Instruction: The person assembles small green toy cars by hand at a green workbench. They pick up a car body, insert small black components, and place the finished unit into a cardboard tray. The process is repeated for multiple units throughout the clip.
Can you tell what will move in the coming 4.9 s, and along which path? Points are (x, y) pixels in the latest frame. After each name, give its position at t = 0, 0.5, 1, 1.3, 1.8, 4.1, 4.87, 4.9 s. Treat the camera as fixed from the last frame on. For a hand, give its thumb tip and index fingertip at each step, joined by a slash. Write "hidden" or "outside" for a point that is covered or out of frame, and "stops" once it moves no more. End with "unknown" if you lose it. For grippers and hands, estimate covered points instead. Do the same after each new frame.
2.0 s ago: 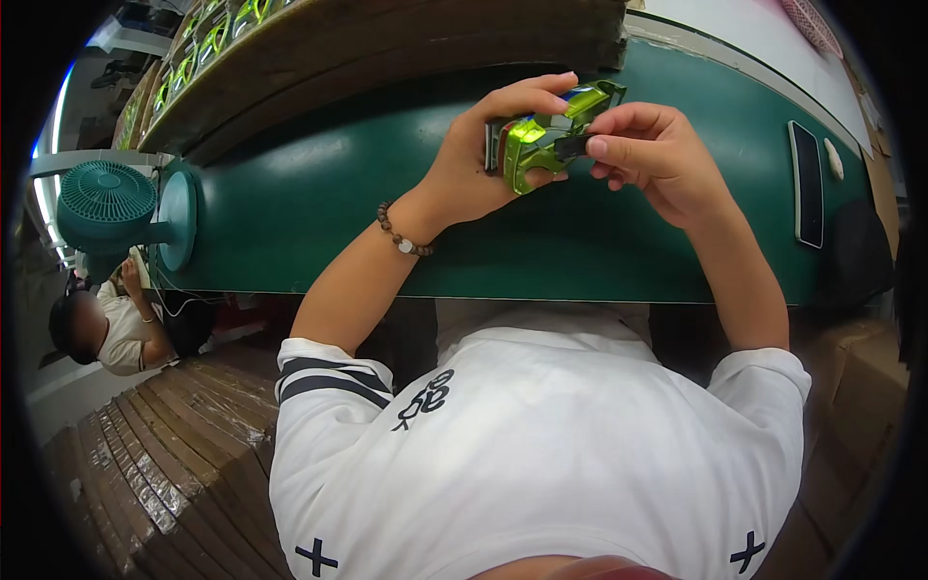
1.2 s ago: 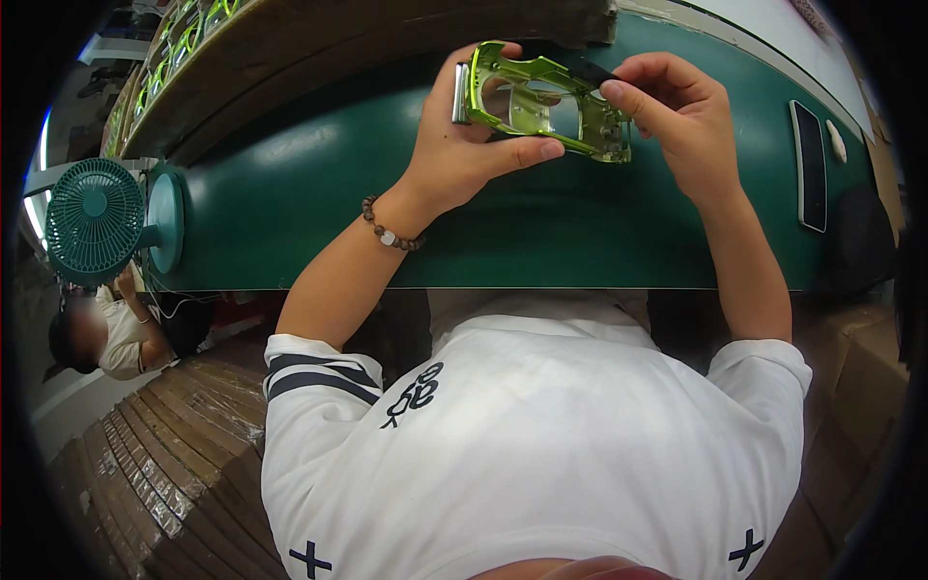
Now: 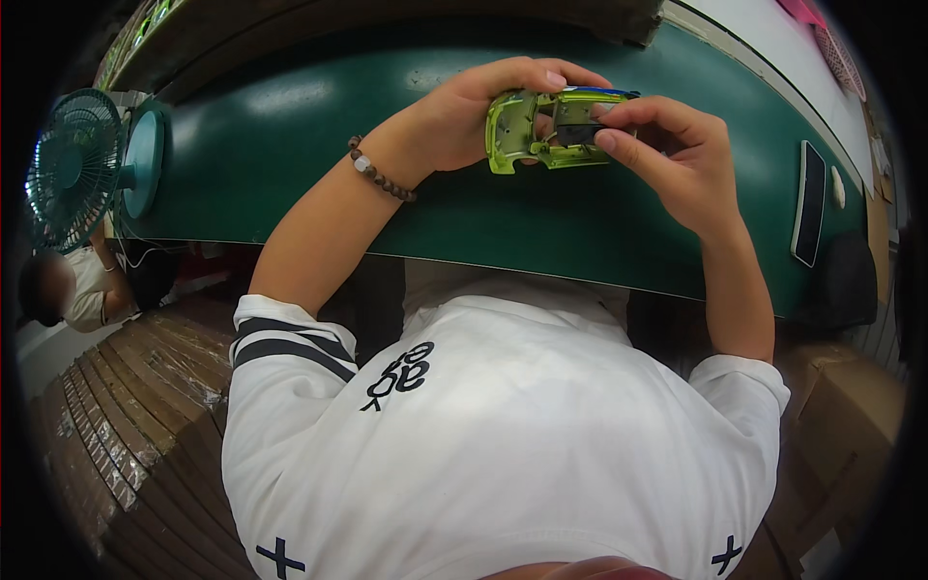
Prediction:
green toy car body: (558, 128) (558, 109) (579, 115) (572, 126) (563, 145) (559, 140) (549, 149) (551, 149)
small black plastic insert: (577, 135) (585, 113) (589, 90) (585, 102) (564, 120) hidden hidden hidden
left hand: (556, 71)/(601, 89) (538, 45)/(604, 79) (539, 52)/(603, 95) (546, 57)/(596, 96) (547, 132)/(561, 103) (531, 117)/(536, 113) (538, 109)/(541, 109) (538, 111)/(541, 110)
right hand: (603, 139)/(603, 124) (608, 122)/(608, 105) (617, 108)/(621, 93) (610, 116)/(613, 100) (589, 124)/(591, 110) (571, 126)/(587, 114) (572, 128)/(584, 131) (571, 130)/(583, 133)

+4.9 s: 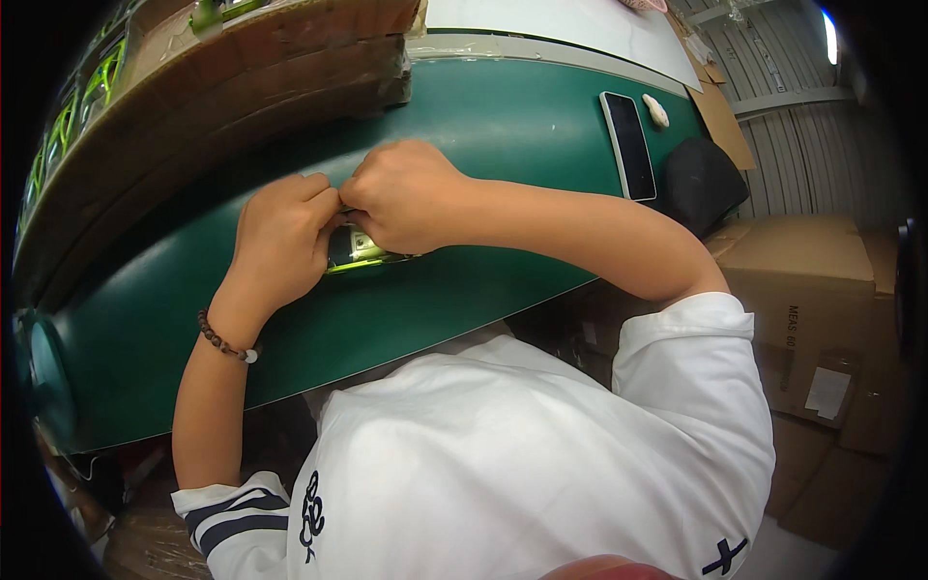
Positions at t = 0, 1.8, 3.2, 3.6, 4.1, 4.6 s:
green toy car body: (355, 244) (378, 244) (375, 165) (370, 161) (377, 157) (347, 152)
left hand: (331, 216)/(332, 214) (343, 226)/(356, 173) (367, 227)/(358, 214) (371, 216)/(361, 203) (366, 230)/(382, 178) (314, 173)/(324, 151)
right hand: (366, 216)/(378, 213) (401, 217)/(366, 158) (392, 223)/(408, 217) (394, 216)/(405, 212) (399, 231)/(403, 210) (435, 117)/(439, 110)

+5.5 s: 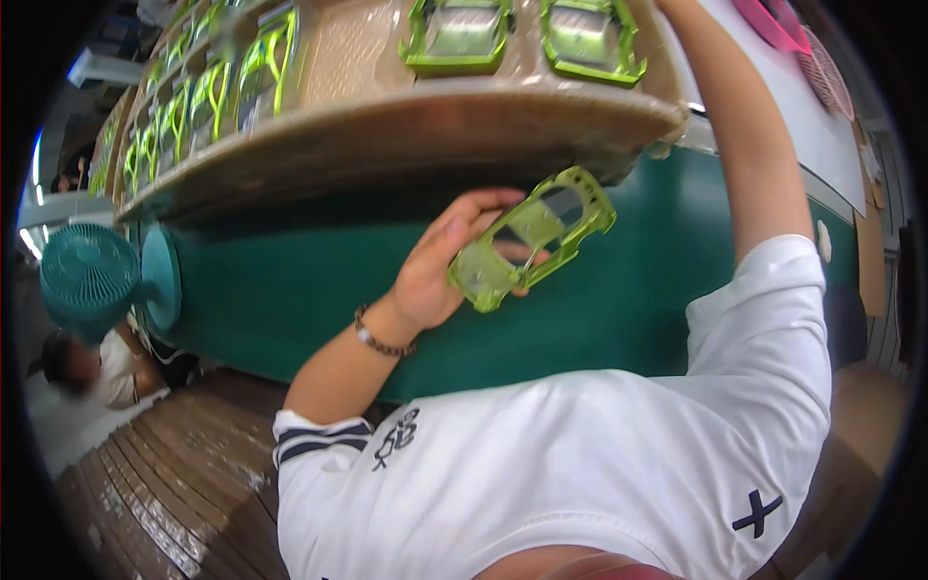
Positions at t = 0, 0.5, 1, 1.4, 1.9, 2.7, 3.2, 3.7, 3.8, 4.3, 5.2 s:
green toy car body: (531, 238) (570, 255) (563, 251) (567, 248) (557, 252) (560, 247) (568, 268) (585, 284) (583, 283) (589, 249) hidden
small black plastic insert: hidden (733, 205) (585, 261) (714, 53) hidden hidden hidden hidden hidden hidden hidden
small black plastic insert: hidden hidden hidden hidden hidden (726, 83) (589, 269) hidden hidden hidden hidden
left hand: (466, 206)/(529, 189) (529, 226)/(577, 213) (532, 222)/(570, 215) (531, 225)/(563, 210) (519, 256)/(546, 219) (523, 225)/(552, 203) (545, 255)/(579, 223) (559, 301)/(591, 242) (564, 302)/(590, 246) (573, 306)/(584, 259) (569, 270)/(552, 242)
right hand: outside (738, 194)/(727, 166) (602, 267)/(597, 249) (721, 62)/(719, 60) outside (729, 99)/(726, 84) (600, 274)/(597, 247) (583, 247)/(585, 236) (586, 240)/(585, 232) (590, 230)/(593, 220) (580, 268)/(583, 257)

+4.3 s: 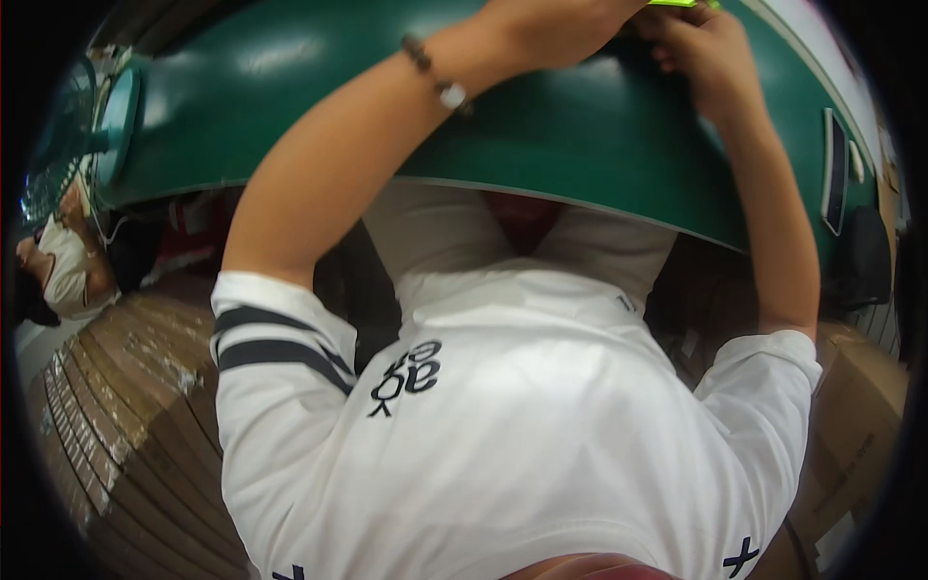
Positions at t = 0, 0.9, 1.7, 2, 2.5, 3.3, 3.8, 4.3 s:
green toy car body: (652, 4) hidden (624, 19) (627, 33) (624, 20) (647, 70) (616, 84) (639, 88)
left hand: outside outside (608, 49)/(599, 29) (590, 67)/(601, 41) (617, 57)/(611, 20) (627, 115)/(659, 43) (595, 109)/(593, 32) (612, 22)/(623, 32)
right hand: (642, 16)/(641, 15) (640, 33)/(644, 19) (635, 59)/(641, 41) (645, 77)/(644, 64) (633, 61)/(639, 31) outside/(667, 34) (651, 20)/(635, 28) (682, 15)/(669, 24)

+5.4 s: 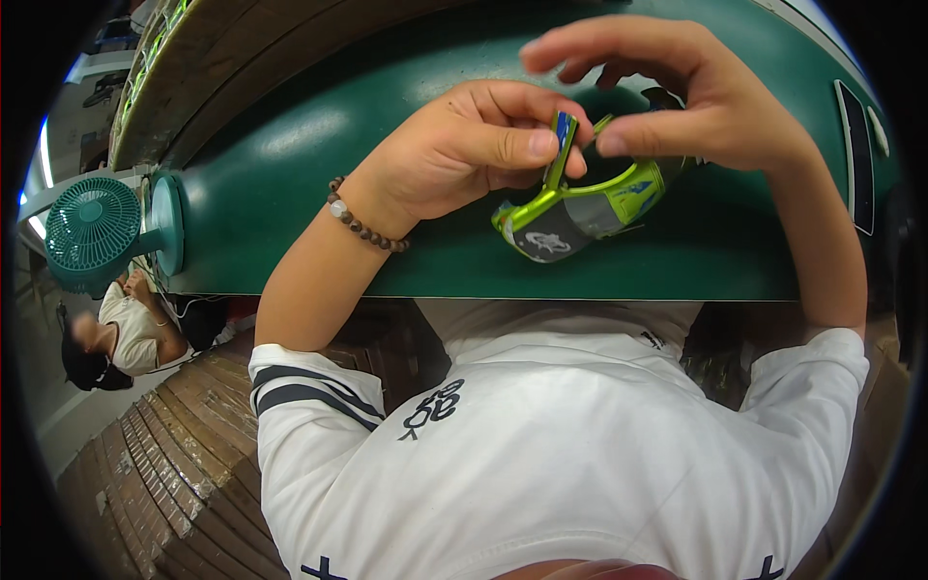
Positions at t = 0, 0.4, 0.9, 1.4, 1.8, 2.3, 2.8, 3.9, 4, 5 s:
green toy car body: (594, 203) (600, 234) (585, 217) (604, 253) (580, 221) (570, 89) (577, 87) (581, 91) (583, 91) (572, 91)
left hand: (545, 135)/(586, 131) (572, 153)/(603, 163) (552, 127)/(581, 149) (568, 182)/(590, 181) (555, 116)/(593, 130) (554, 158)/(575, 64) (567, 177)/(576, 151) (549, 151)/(550, 103) (551, 148)/(551, 102) (557, 176)/(578, 150)
right hand: (609, 135)/(549, 57) (617, 205)/(558, 133) (604, 188)/(545, 130) (601, 223)/(562, 177) (595, 149)/(553, 106) (603, 136)/(582, 47) (631, 134)/(626, 98) (603, 155)/(582, 129) (602, 155)/(580, 131) (609, 171)/(618, 152)

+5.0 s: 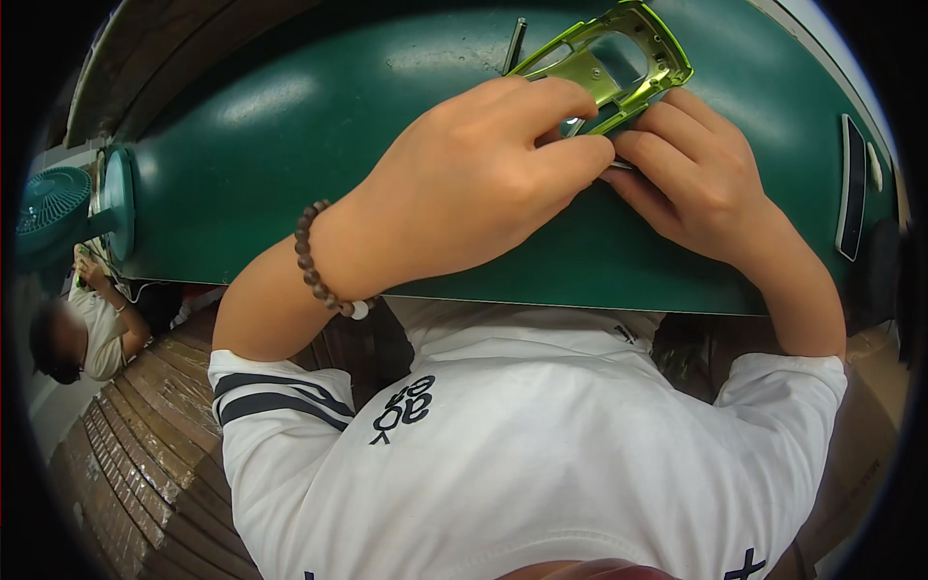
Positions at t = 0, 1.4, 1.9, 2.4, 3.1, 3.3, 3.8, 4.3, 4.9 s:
green toy car body: (592, 80) (575, 59) (585, 51) (588, 53) (583, 52) (596, 58) hidden hidden hidden
left hand: (561, 173)/(593, 148) (549, 139)/(562, 118) (556, 132)/(574, 107) (561, 139)/(596, 43) (575, 143)/outside (578, 146)/outside unknown
right hand: (615, 171)/(632, 155) (605, 153)/(597, 128) (602, 146)/(615, 134) (616, 148)/(629, 121) (699, 50)/(709, 1) (743, 92)/outside unknown

